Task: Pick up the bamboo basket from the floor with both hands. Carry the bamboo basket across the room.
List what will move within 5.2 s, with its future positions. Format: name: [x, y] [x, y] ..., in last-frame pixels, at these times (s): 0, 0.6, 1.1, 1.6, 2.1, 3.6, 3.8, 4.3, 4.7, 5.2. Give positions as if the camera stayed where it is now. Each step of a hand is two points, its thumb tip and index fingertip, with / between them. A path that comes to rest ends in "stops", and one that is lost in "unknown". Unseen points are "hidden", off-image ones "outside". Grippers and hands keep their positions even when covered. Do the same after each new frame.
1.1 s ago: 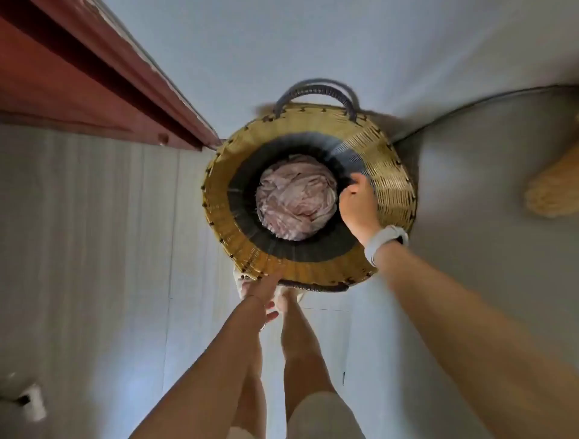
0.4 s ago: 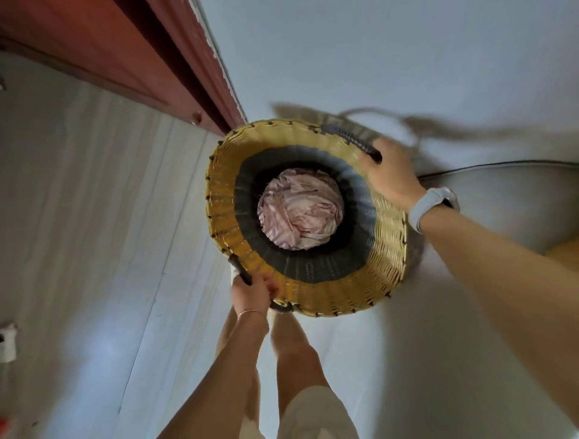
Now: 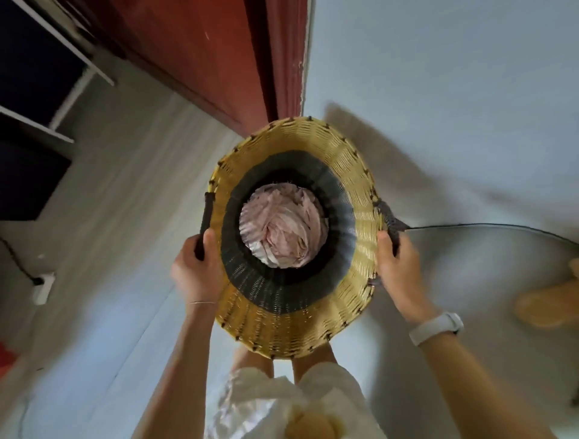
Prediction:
yellow and gray woven bamboo basket with pink cloth: [289, 235] [143, 421] outside outside outside outside outside outside outside outside
left hand: [205, 229]/[213, 249] outside outside outside outside outside outside outside outside outside
right hand: [380, 231]/[379, 246] [240, 358]/[235, 403] outside outside outside outside outside unknown

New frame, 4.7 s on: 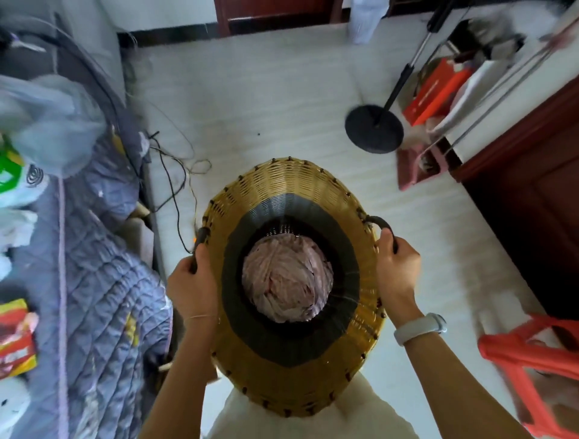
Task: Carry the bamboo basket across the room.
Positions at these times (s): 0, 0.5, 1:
yellow and gray woven bamboo basket with pink cloth: [289, 283] [245, 138] [228, 19]
left hand: [198, 241]/[209, 268] [171, 109]/[181, 131] [162, 0]/[175, 21]
right hand: [386, 225]/[379, 252] [319, 90]/[314, 110] outside

